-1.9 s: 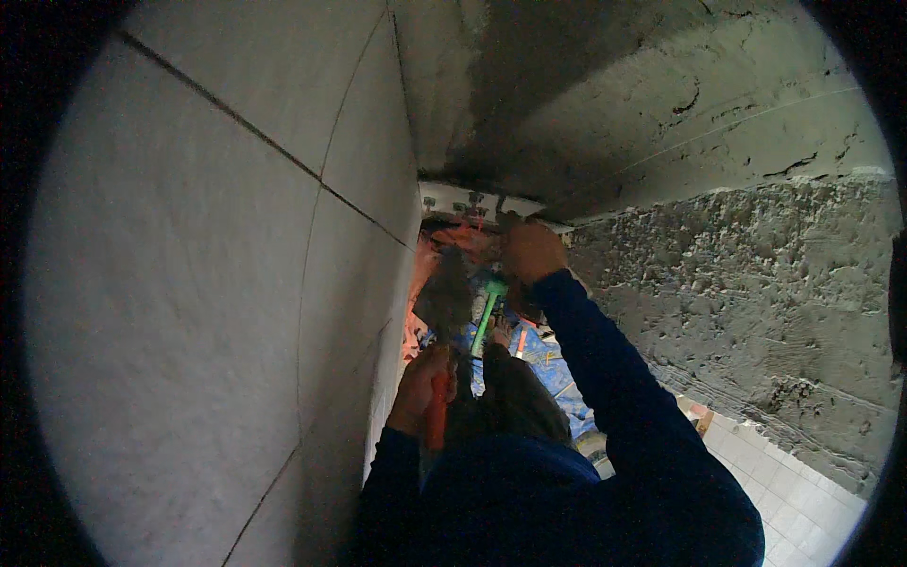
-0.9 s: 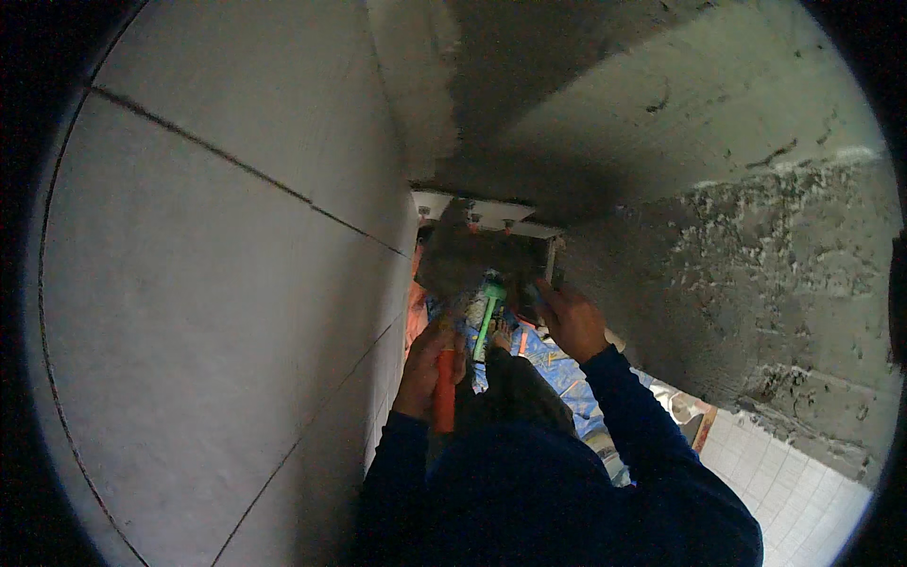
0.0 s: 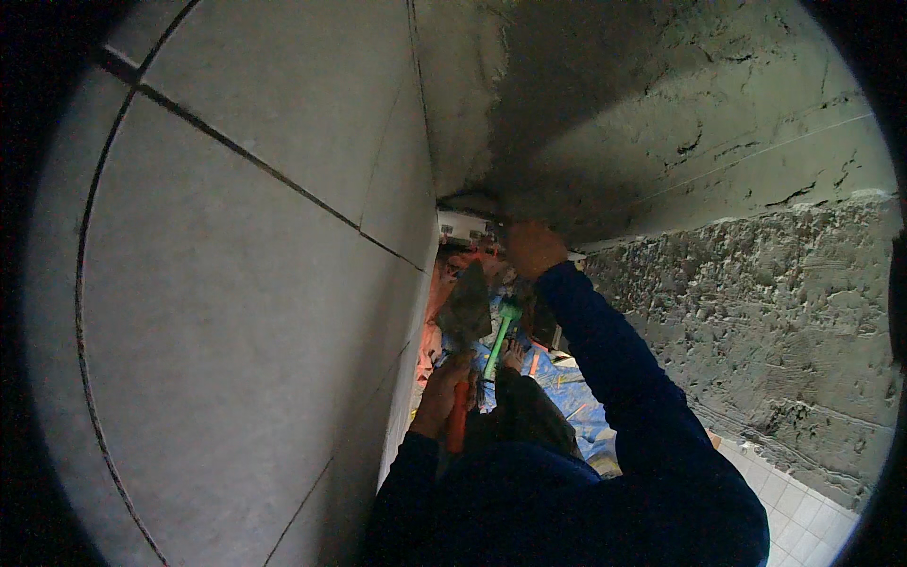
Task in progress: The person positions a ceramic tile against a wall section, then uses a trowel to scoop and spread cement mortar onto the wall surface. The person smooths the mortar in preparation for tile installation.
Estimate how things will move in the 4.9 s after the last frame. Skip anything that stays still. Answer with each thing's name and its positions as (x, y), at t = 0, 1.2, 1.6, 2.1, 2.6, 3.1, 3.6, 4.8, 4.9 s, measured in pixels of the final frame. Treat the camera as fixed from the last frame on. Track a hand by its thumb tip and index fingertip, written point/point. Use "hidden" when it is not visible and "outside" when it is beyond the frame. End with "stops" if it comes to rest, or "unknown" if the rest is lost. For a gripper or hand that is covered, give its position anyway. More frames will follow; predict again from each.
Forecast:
orange-handled trowel: (465, 326) (461, 341) (464, 339) (461, 338) (461, 335) (459, 335) (462, 337) (500, 356) (494, 361)
trowel with blue and white handle: (499, 223) (497, 239) (491, 244) (511, 251) (513, 243) (517, 242) (502, 240) (570, 371) (563, 374)
left hand: (467, 360)/(474, 363) (460, 363)/(470, 366) (462, 362)/(470, 369) (459, 366)/(469, 365) (462, 365)/(469, 371) (463, 361)/(469, 372) (463, 366)/(474, 368) (459, 384)/(488, 382) (451, 385)/(472, 393)
right hand: (500, 264)/(509, 248) (493, 268)/(504, 253) (486, 272)/(496, 256) (514, 271)/(519, 257) (516, 271)/(522, 250) (507, 276)/(522, 248) (512, 260)/(512, 242) (590, 377)/(577, 385) (582, 376)/(570, 378)

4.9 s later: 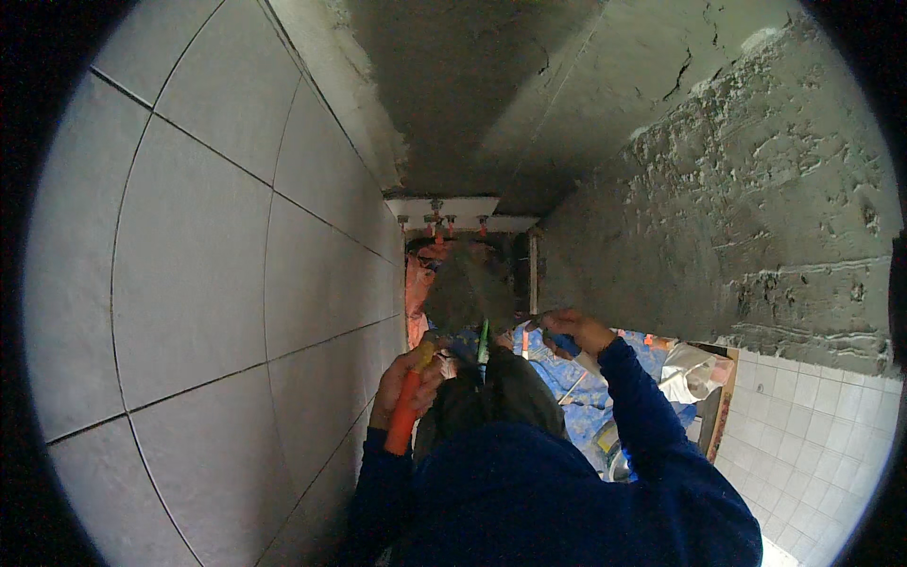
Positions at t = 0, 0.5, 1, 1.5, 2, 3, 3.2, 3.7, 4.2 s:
orange-handled trowel: (448, 318) (438, 311) (432, 329) (434, 313) (436, 307) (432, 307) (433, 308) (433, 304) (428, 301)
trowel with blue and white handle: (524, 323) (462, 250) (418, 242) (471, 239) (504, 237) (434, 214) (428, 206) (423, 197) (482, 224)
left hand: (412, 347)/(432, 351) (431, 331)/(443, 335) (429, 349)/(441, 353) (423, 345)/(436, 351) (423, 335)/(439, 338) (430, 333)/(441, 339) (432, 332)/(444, 336) (435, 332)/(446, 337) (424, 323)/(436, 336)
right hand: (542, 319)/(534, 327) (461, 276)/(459, 251) (403, 249)/(411, 245) (465, 244)/(462, 241) (492, 246)/(498, 241) (428, 243)/(444, 228) (419, 242)/(437, 222) (439, 236)/(440, 224) (485, 249)/(491, 228)

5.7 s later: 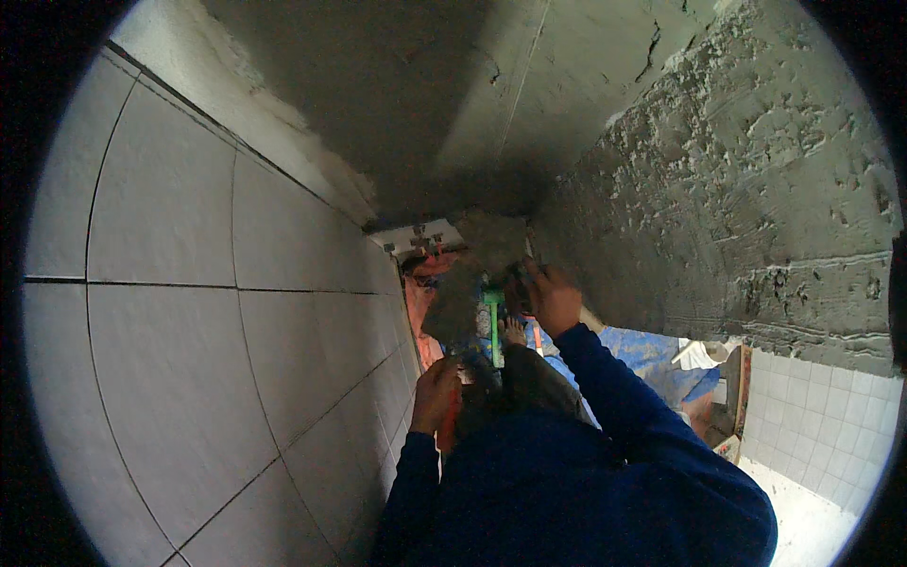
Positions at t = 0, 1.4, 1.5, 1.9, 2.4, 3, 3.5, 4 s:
orange-handled trowel: (451, 326) (444, 329) (444, 327) (443, 336) (439, 407) (439, 411) (439, 418) (445, 352)
trowel with blue and white handle: (517, 262) (491, 222) (490, 226) (436, 257) (404, 234) (431, 267) (429, 277) (478, 276)
left hand: (452, 364)/(459, 365) (453, 356)/(459, 368) (456, 356)/(459, 366) (445, 362)/(452, 378) (442, 370)/(447, 382) (442, 372)/(452, 382) stops
right hand: (530, 288)/(527, 260) (505, 248)/(508, 242) (503, 249)/(503, 241) (430, 258)/(442, 240) (403, 233)/(421, 227) (419, 275)/(420, 274) (420, 285)/(422, 286) (475, 282)/(474, 264)

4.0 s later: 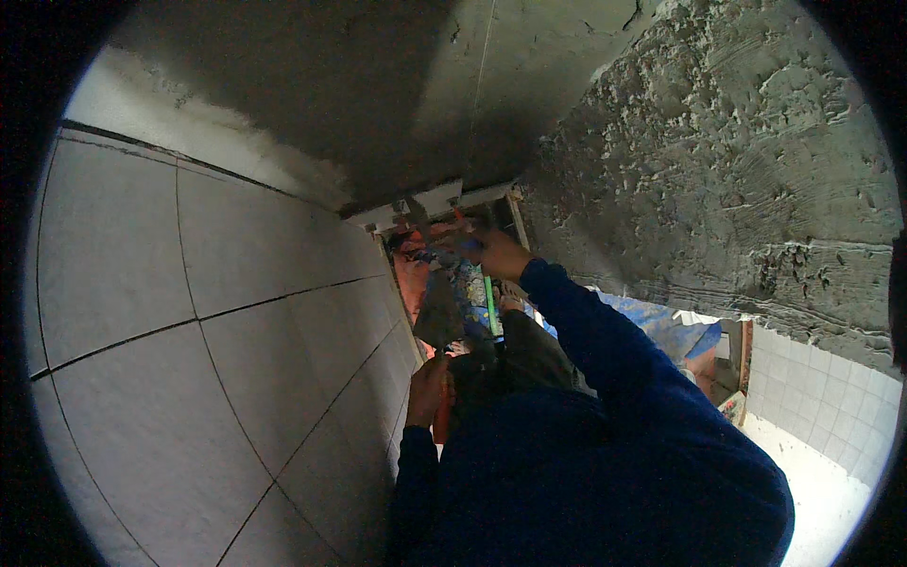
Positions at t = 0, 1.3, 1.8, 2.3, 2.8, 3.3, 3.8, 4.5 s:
orange-handled trowel: (438, 332) (440, 332) (441, 333) (442, 334) (445, 335) (443, 405) stops
trowel with blue and white handle: (465, 249) (462, 256) (458, 230) (484, 217) (474, 239) (403, 239) (396, 235) (405, 254)
right hand: (461, 256)/(459, 237) (464, 268)/(464, 246) (465, 270)/(468, 258) (486, 249)/(489, 249) (468, 251)/(478, 244) (401, 237)/(406, 227) (384, 233)/(393, 238) (401, 268)/(396, 254)

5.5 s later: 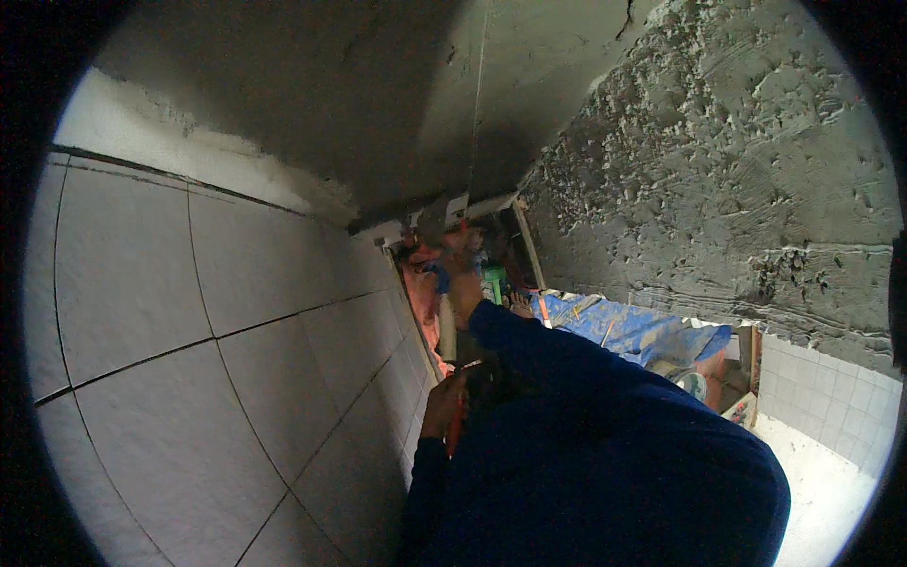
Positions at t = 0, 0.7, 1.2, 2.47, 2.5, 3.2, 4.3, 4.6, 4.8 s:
orange-handled trowel: (456, 418) (437, 331) (446, 314) (447, 300) stops
trowel with blue and white handle: (439, 272) (489, 289) (512, 290) (490, 283) (492, 280) (509, 297) (479, 246) (493, 253) (507, 275)
left hand: (461, 374)/(468, 386) (440, 361)/(454, 370) (438, 345)/(457, 349) (438, 324)/(450, 319) (437, 324)/(450, 318) (414, 327)/(436, 318) (435, 339)/(445, 326) (443, 335)/(450, 324) (444, 328)/(450, 316)
right hand: (440, 276)/(441, 269) (496, 289)/(482, 295) (537, 298)/(532, 291) (505, 287)/(501, 286) (506, 288)/(502, 287) (523, 303)/(521, 296) (471, 261)/(473, 255) (489, 273)/(488, 257) (512, 301)/(505, 276)

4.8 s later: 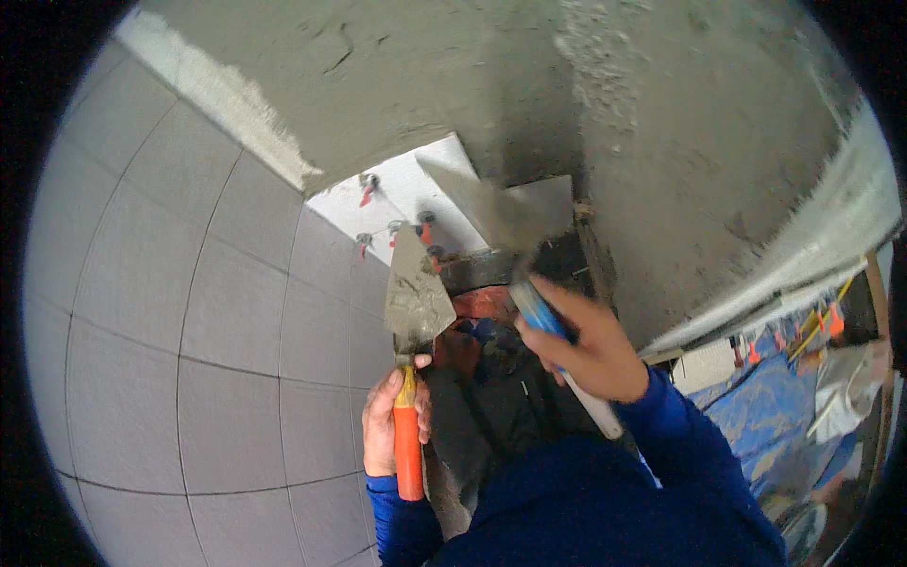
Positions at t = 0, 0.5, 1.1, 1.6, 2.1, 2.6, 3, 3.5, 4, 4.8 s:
orange-handled trowel: (415, 320) (411, 306) (426, 305) (436, 292) (434, 305) (442, 315) (414, 337) (403, 356) (412, 348) (427, 327)
trowel with blue and white handle: (523, 281) (531, 326) (517, 354) (524, 329) (529, 348) (524, 317) (493, 237) (465, 236) (504, 217) (525, 262)
left hand: (391, 373)/(425, 364) (403, 364)/(429, 348) (439, 355)/(449, 348) (423, 338)/(450, 331) (446, 358)/(455, 352) (445, 365)/(453, 360) (410, 389)/(423, 376) (399, 418)/(411, 402) (405, 412)/(419, 395) (414, 380)/(430, 369)
right hand: (528, 340)/(523, 287) (535, 372)/(535, 327) (536, 379)/(518, 372) (542, 353)/(527, 360) (545, 374)/(533, 366) (541, 347)/(527, 340) (481, 265)/(501, 234) (450, 268)/(474, 235) (493, 258)/(509, 220) (520, 300)/(531, 265)

